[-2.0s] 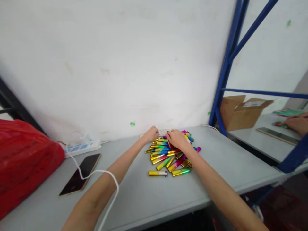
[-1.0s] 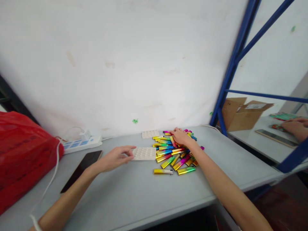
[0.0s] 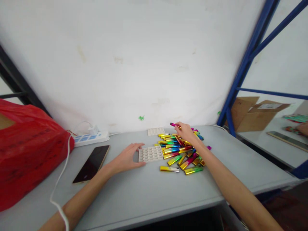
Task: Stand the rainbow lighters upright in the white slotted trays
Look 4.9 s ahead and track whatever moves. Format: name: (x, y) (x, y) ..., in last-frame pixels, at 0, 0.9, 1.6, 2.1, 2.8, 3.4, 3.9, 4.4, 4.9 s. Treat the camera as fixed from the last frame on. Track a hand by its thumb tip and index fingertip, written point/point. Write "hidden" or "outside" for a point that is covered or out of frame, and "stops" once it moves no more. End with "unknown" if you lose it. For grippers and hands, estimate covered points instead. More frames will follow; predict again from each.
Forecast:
magenta and gold lighter: (176, 126) (162, 142) (152, 143) (147, 145) (143, 144) stops
blue and gold lighter: hidden hidden hidden hidden hidden (169, 137) (167, 133) (157, 132) (158, 138)
left hand: (144, 163)/(145, 147) (150, 161)/(147, 150) (147, 164)/(145, 150) (148, 165)/(148, 150) (146, 162)/(144, 151) stops
right hand: (176, 127)/(174, 126) (159, 134)/(164, 146) (149, 145)/(149, 146) (146, 147)/(146, 145) (167, 139)/(165, 138) (168, 140)/(168, 140) (169, 128)/(168, 125) (163, 132)/(163, 132) (156, 139)/(156, 137)

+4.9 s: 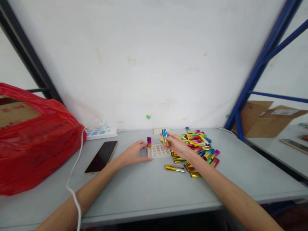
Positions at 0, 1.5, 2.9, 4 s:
blue and gold lighter: (165, 137) (154, 144) (150, 143) (150, 143)
green and gold lighter: hidden hidden (181, 138) (167, 139)
right hand: (163, 138)/(162, 136) (153, 145)/(155, 148) (182, 140)/(178, 139) (165, 129)/(168, 143)

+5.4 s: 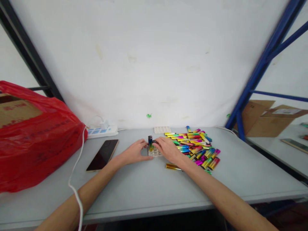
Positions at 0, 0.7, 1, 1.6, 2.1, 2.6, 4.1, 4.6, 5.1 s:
green and gold lighter: hidden hidden hidden (173, 135) (174, 129) (171, 132) (151, 148) stops
right hand: (152, 144)/(154, 145) (174, 137)/(172, 135) (173, 137)/(173, 137) (174, 138)/(172, 135) (171, 130)/(171, 128) (167, 130)/(165, 134) (149, 149)/(153, 147) (150, 150)/(154, 147) (174, 136)/(170, 133)

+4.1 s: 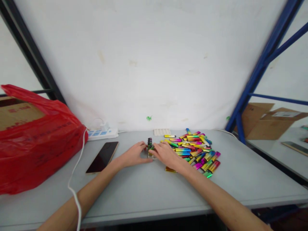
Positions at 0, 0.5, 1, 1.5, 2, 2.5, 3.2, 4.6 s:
silver and gold lighter: hidden hidden (169, 136) (170, 135) (172, 135) (170, 139) (159, 150) (149, 154)
right hand: (149, 152)/(153, 150) (150, 153)/(154, 150) (173, 139)/(170, 136) (172, 136)/(170, 136) (171, 129)/(170, 132) (164, 135)/(171, 144) (155, 145)/(161, 152) (173, 136)/(172, 134)

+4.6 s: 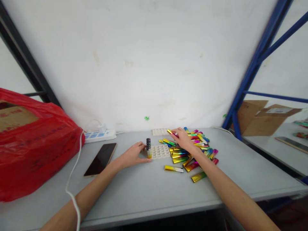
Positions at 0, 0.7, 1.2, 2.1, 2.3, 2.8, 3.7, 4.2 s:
magenta and gold lighter: (172, 133) (170, 134) (168, 139) (156, 143) stops
right hand: (171, 135)/(170, 133) (165, 131)/(167, 136) (166, 130)/(168, 143) (155, 142)/(158, 144) (155, 142)/(157, 144) (155, 146)/(155, 144) (171, 144)/(168, 138) (170, 138)/(168, 136)

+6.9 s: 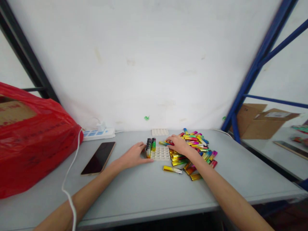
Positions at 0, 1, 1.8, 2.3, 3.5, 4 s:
blue and gold lighter: (165, 144) (168, 138) (168, 137) (158, 147) (154, 147) (154, 147)
right hand: (168, 146)/(166, 143) (166, 132)/(166, 138) (164, 135)/(165, 141) (155, 146)/(158, 149) (168, 137)/(168, 136) (169, 130)/(168, 133)

